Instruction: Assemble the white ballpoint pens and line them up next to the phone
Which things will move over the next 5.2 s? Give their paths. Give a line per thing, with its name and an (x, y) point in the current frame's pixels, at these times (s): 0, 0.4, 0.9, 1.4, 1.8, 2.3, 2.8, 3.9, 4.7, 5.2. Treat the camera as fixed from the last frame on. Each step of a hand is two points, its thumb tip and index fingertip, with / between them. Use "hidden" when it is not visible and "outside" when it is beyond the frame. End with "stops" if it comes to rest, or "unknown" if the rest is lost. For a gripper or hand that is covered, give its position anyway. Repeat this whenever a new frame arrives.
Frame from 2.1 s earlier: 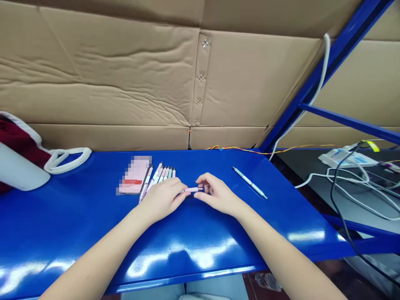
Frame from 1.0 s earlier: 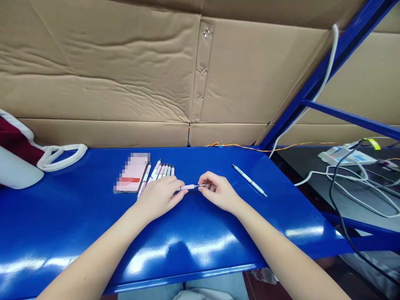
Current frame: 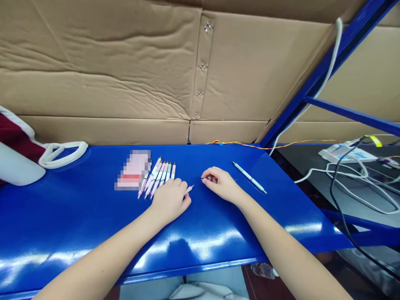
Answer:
white pen with pink grip: (184, 193) (185, 191) (188, 188) (184, 193) (180, 196) (179, 187) (178, 183) (180, 184) (177, 179) (178, 181)
small metal pen tip: (203, 178) (201, 180) (195, 184) (200, 186) (199, 185) (197, 184) (195, 184) hidden hidden (200, 178)
left hand: (185, 192)/(183, 193) (185, 192)/(182, 189) (192, 186)/(191, 187) (194, 195)/(192, 191) (183, 198)/(176, 194) (179, 189)/(178, 190) (178, 185)/(177, 185) (179, 186)/(179, 186) (177, 182)/(176, 182) (178, 184)/(178, 183)
right hand: (205, 180)/(202, 180) (202, 181)/(199, 182) (197, 185)/(194, 186) (207, 188)/(198, 185) (192, 197)/(193, 194) (207, 180)/(208, 180) (207, 179)/(204, 180) (202, 186)/(199, 173) (206, 170)/(208, 170) (199, 179)/(200, 176)

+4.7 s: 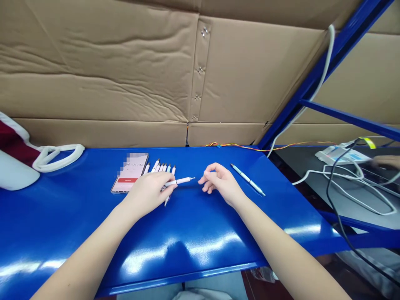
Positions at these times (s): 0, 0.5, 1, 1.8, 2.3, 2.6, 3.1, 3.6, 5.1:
white pen with pink grip: (175, 182) (176, 185) (180, 184) (184, 188) (184, 188) (184, 187) (188, 187) (186, 189) (181, 189)
white pen with light blue grip: (248, 180) (248, 180) (248, 180) (248, 180) (248, 180) (248, 180) (248, 180) (248, 180) (186, 186)
left hand: (175, 185)/(174, 185) (176, 187)/(176, 186) (177, 187)/(177, 187) (182, 188)/(182, 189) (182, 189)/(183, 189) (182, 189)/(183, 189) (185, 189)/(187, 190) (186, 193)/(190, 180) (185, 189)/(187, 187)
right hand: (204, 172)/(206, 173) (197, 182)/(198, 179) (196, 184)/(195, 182) (195, 185)/(197, 193) (194, 190)/(194, 185) (194, 188)/(196, 187) (198, 181)/(198, 189) (209, 170)/(209, 174) (199, 185)/(198, 191)

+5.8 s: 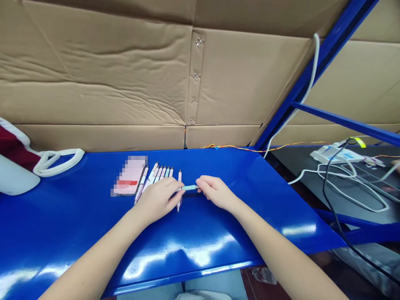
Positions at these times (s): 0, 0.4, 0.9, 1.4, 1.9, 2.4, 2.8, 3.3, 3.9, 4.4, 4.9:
white pen with light blue grip: (184, 188) (183, 188) (183, 189) (183, 188) (182, 193) (182, 200) (188, 194) (180, 203) (180, 203) (178, 195) (177, 184)
small metal pen tip: hidden hidden hidden (197, 185) (204, 178) (202, 179) (200, 181) (198, 184) (200, 191) (202, 199) (202, 199)
left hand: (181, 191)/(184, 189) (183, 192)/(184, 189) (183, 193)/(183, 191) (181, 191)/(184, 190) (184, 193)/(182, 196) (183, 201)/(178, 203) (192, 195)/(193, 191) (185, 188)/(185, 189) (184, 208)/(176, 204) (180, 196)/(174, 198) (177, 188)/(180, 182)
right hand: (196, 180)/(200, 191) (196, 188)/(199, 187) (195, 183)/(199, 190) (196, 188)/(200, 186) (208, 179)/(205, 178) (205, 181)/(203, 180) (195, 192)/(198, 188) (199, 185)/(196, 186) (193, 183)/(193, 181) (198, 175)/(195, 176) (201, 177)/(202, 174)

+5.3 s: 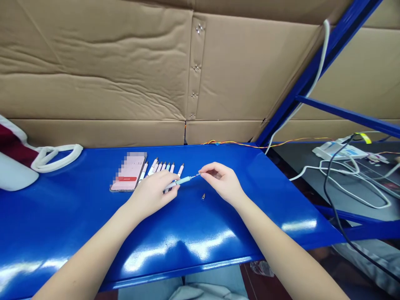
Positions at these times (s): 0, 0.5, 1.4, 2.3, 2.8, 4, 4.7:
small metal pen tip: (203, 197) (203, 197) (196, 191) (195, 179) (192, 182) hidden hidden
right hand: (201, 174)/(201, 173) (198, 177)/(198, 172) (199, 192)/(197, 188) (195, 181)/(197, 181) (193, 183)/(191, 183) stops

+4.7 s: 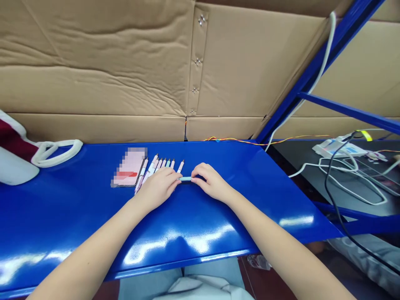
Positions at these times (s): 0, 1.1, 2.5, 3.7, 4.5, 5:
white pen with pink grip: (179, 169) (179, 169) (178, 175) (183, 176) stops
white pen with light blue grip: (182, 179) (185, 173) hidden (246, 176) stops
left hand: (179, 182)/(182, 178) (177, 178)/(177, 177) (180, 181)/(174, 185) (180, 184)/(172, 183) (179, 180)/(179, 178) (179, 179)/(179, 181)
right hand: (192, 178)/(191, 179) (202, 167)/(202, 174) (211, 158)/(212, 161) (199, 163)/(199, 175) (191, 170)/(195, 185) (191, 172)/(193, 181)

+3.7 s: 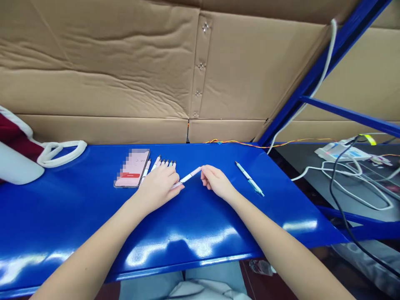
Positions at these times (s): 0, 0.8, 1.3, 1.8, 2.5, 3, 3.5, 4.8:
white pen with pink grip: (186, 178) (184, 180) (184, 179) (182, 181) (182, 190) (175, 187) (185, 185) hidden
left hand: (182, 186)/(174, 185) (182, 182)/(182, 180) (181, 181)/(182, 183) (180, 183)/(181, 183) (183, 191)/(180, 193) (180, 188)/(177, 185) (187, 187)/(187, 184) (191, 181)/(189, 183)
right hand: (201, 165)/(202, 178) (193, 172)/(197, 187) (193, 174)/(196, 184) (190, 180)/(193, 180) (192, 187)/(190, 187) (198, 181)/(194, 179) (192, 184)/(190, 184) (195, 181)/(192, 181)

